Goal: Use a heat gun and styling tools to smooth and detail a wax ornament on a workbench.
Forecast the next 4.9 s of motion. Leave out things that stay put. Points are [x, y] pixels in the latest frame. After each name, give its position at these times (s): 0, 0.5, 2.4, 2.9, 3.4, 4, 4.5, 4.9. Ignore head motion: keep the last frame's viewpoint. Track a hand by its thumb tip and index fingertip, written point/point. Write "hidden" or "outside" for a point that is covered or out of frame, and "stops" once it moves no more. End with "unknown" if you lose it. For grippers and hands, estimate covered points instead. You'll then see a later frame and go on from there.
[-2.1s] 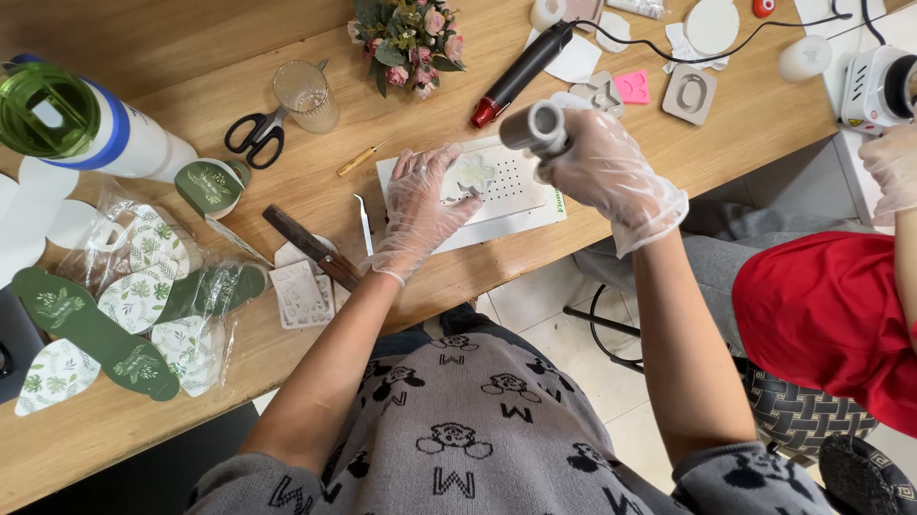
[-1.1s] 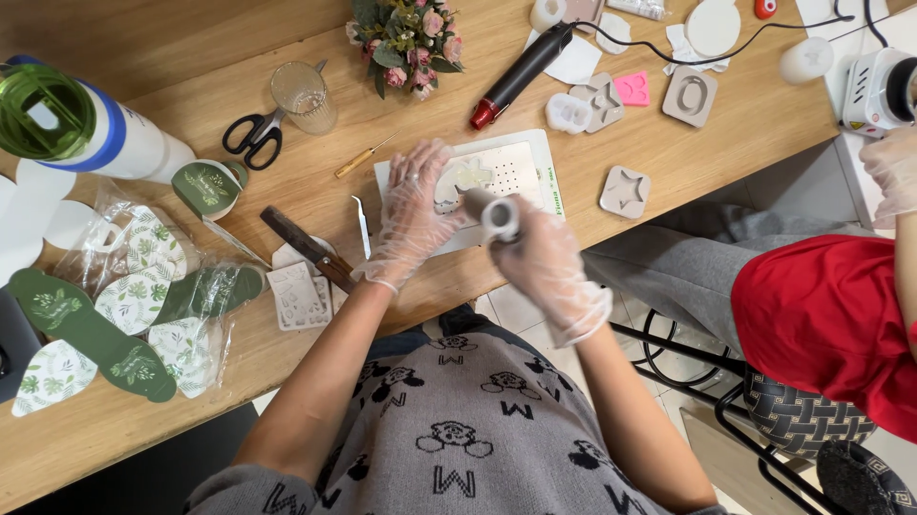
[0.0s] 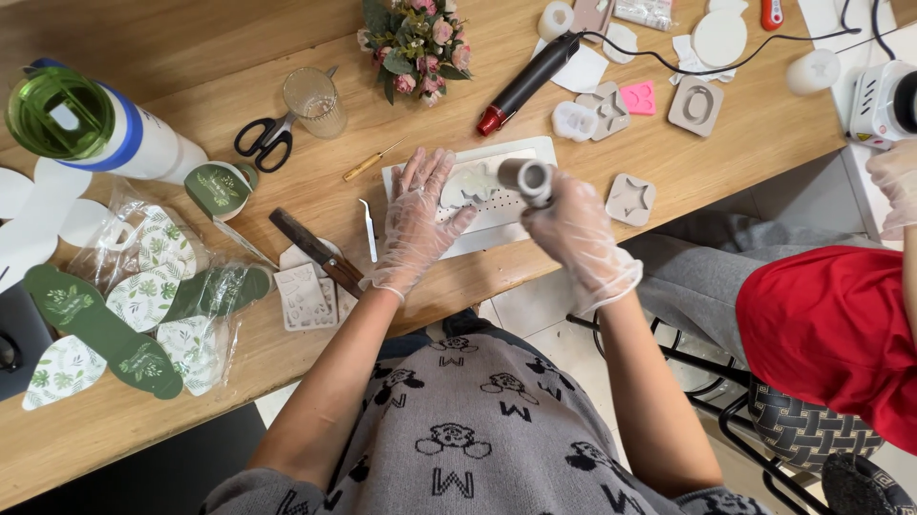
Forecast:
gray handheld blower fan: [530, 182] [513, 181] [524, 151] [526, 161] [515, 170] [519, 193] [520, 196] [510, 199]
right hand: [525, 212]/[533, 190] [507, 217]/[513, 189] [528, 190]/[528, 171] [532, 199]/[530, 177] [528, 214]/[519, 192] [540, 231]/[540, 209] [533, 240]/[531, 208] [524, 241]/[514, 211]

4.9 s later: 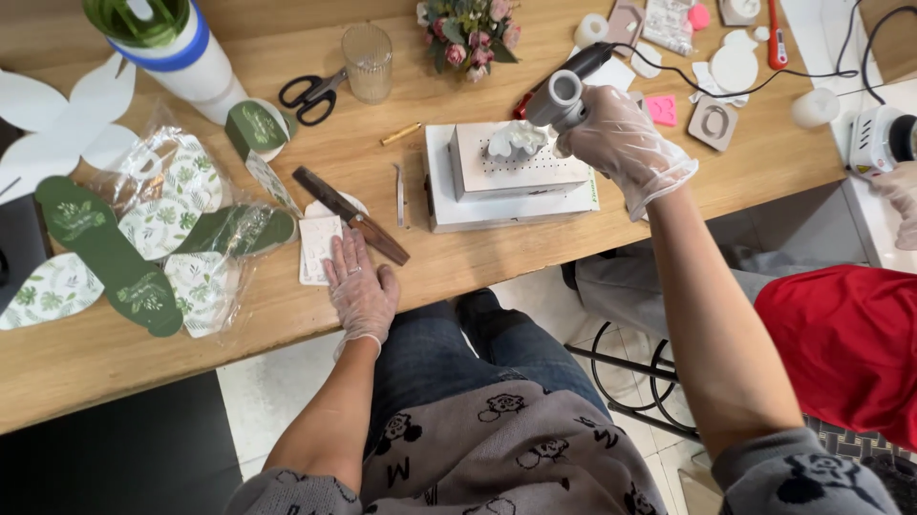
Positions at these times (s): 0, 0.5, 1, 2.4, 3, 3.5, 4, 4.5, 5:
gray handheld blower fan: [560, 104] [563, 115] [568, 96] [565, 183] [582, 121] [567, 104] [534, 109] [549, 97] [554, 97]
right hand: [570, 149]/[560, 123] [565, 165]/[570, 141] [574, 142]/[572, 121] [542, 202]/[551, 183] [574, 162]/[573, 140] [578, 146]/[580, 131] [558, 146]/[554, 129] [571, 139]/[564, 120] [574, 139]/[569, 122]

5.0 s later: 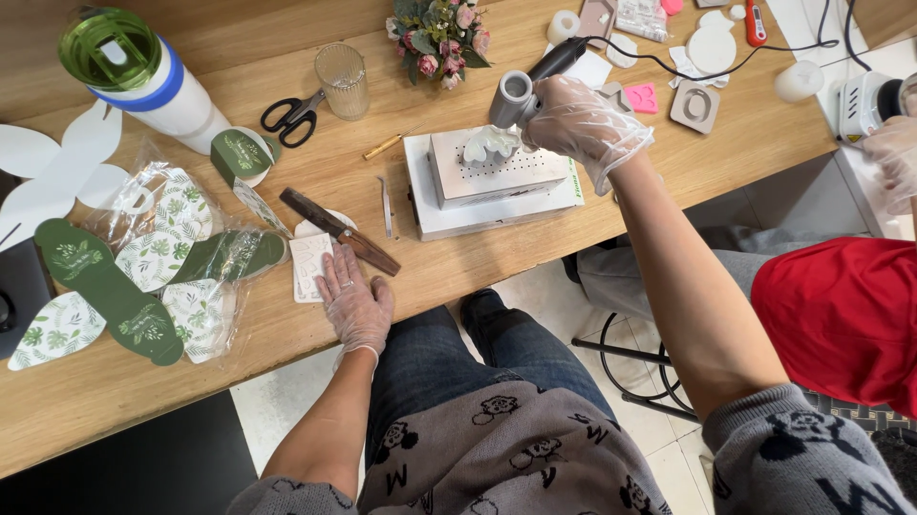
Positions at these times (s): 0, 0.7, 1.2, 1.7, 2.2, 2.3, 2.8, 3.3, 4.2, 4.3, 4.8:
gray handheld blower fan: [516, 102] [533, 94] [553, 112] [535, 118] [504, 121] [499, 118] [484, 121] [501, 109] [509, 107] stops
right hand: [539, 141]/[534, 124] [539, 123]/[540, 128] [563, 150]/[557, 135] [540, 158]/[541, 133] [510, 156]/[509, 133] [501, 145]/[506, 124] [493, 147]/[500, 123] [529, 142]/[519, 126] [534, 142]/[529, 127] [534, 142]/[528, 127] [539, 146]/[534, 136]

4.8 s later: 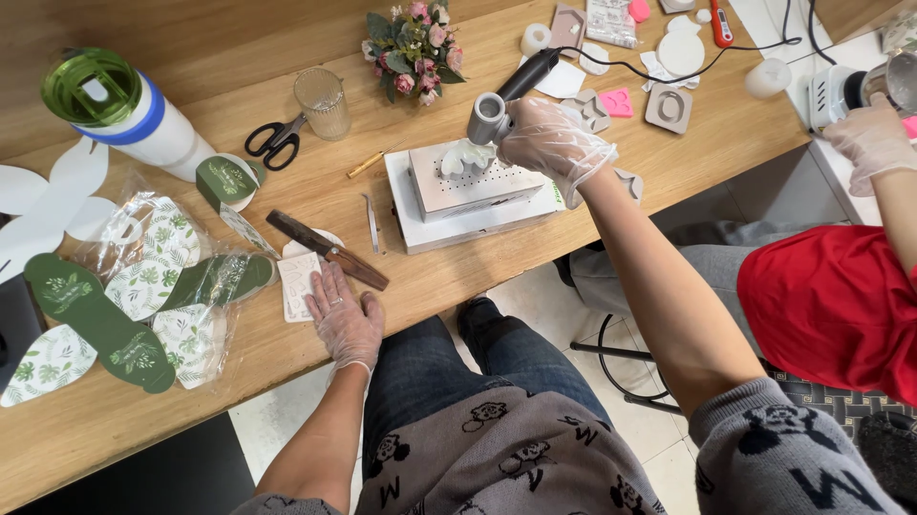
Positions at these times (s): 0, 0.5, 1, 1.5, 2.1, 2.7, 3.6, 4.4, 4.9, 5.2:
gray handheld blower fan: [490, 122] [507, 119] [506, 128] [544, 159] [526, 191] [523, 187] [497, 178] [482, 121] [518, 133] [533, 163]
left hand: [368, 298]/[333, 266] [368, 296]/[333, 261] [367, 295]/[332, 261] [354, 252]/[333, 220] [472, 186]/[468, 120] [463, 164]/[449, 124] [468, 187]/[446, 135] [476, 198]/[450, 130] [473, 197]/[448, 130] [472, 184]/[447, 117]
right hand: [517, 154]/[512, 145] [514, 160]/[514, 138] [511, 171]/[512, 144] [529, 196]/[532, 187] [503, 218]/[506, 201] [496, 211]/[499, 193] [480, 198]/[480, 179] [496, 159]/[494, 134] [511, 169]/[509, 158] [506, 180]/[503, 164]

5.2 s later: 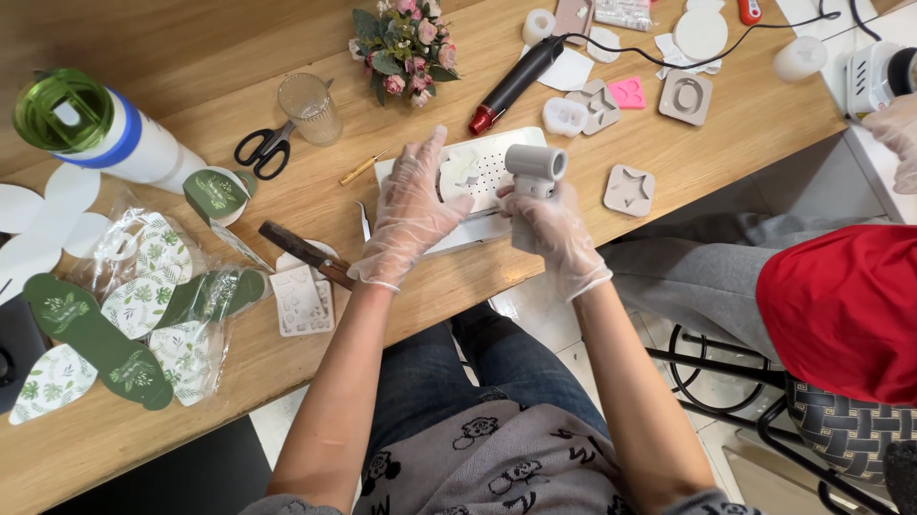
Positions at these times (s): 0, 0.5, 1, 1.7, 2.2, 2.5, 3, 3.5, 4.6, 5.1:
gray handheld blower fan: [533, 179] [513, 183] [512, 183] [519, 183] [515, 181] [532, 186] [541, 194] [535, 196] stops
left hand: [468, 199]/[441, 126] [461, 201]/[441, 137] [461, 201]/[441, 137] [462, 202]/[444, 138] [461, 201]/[444, 137] [462, 203]/[441, 136] [437, 201]/[447, 134] [448, 197]/[453, 141] [454, 203]/[457, 155] [458, 198]/[460, 156]
right hand: [503, 199]/[501, 179] [488, 203]/[489, 176] [489, 203]/[491, 175] [495, 202]/[500, 171] [492, 203]/[493, 173] [513, 203]/[515, 176] [523, 212]/[523, 182] [518, 216]/[519, 181] stops

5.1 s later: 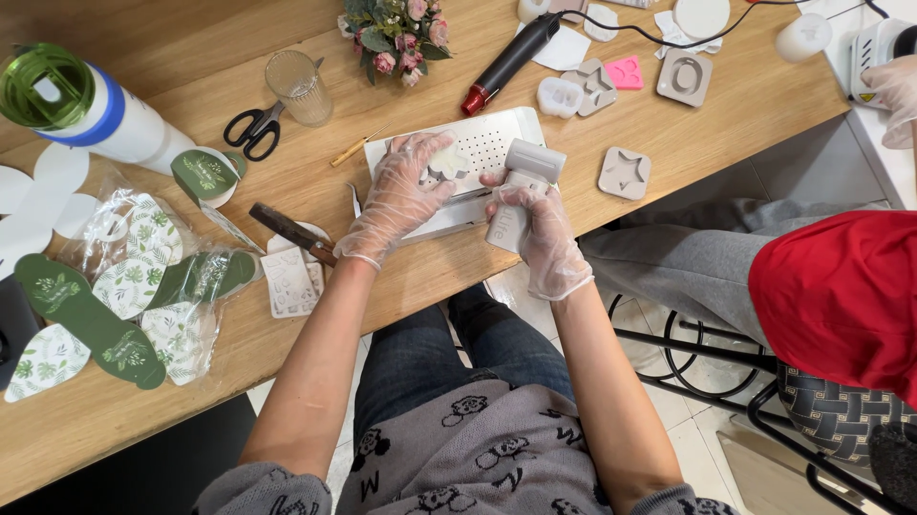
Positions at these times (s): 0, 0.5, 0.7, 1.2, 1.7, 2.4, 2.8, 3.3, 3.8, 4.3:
gray handheld blower fan: [527, 179] [527, 179] [528, 179] [526, 182] [529, 205] [559, 235] [589, 274] [600, 288] [586, 282] [589, 303]
pale wax ornament in cloud-shaped metal cutter: [446, 160] [446, 161] [448, 161] [431, 173] stops
left hand: [452, 184]/[453, 140] [452, 185]/[451, 139] [450, 185]/[452, 139] [461, 183]/[442, 137] [446, 217]/[431, 210] [458, 236]/[452, 211] [473, 260]/[467, 248] [521, 321]/[514, 268] [528, 304]/[530, 287] [535, 300]/[531, 278]
right hand: [511, 201]/[511, 163] [510, 198]/[507, 166] [510, 199]/[509, 166] [509, 204]/[506, 168] [502, 235]/[500, 185] [526, 273]/[522, 208] [539, 314]/[540, 239] [585, 329]/[556, 289] [563, 333]/[526, 235] [554, 338]/[533, 274]

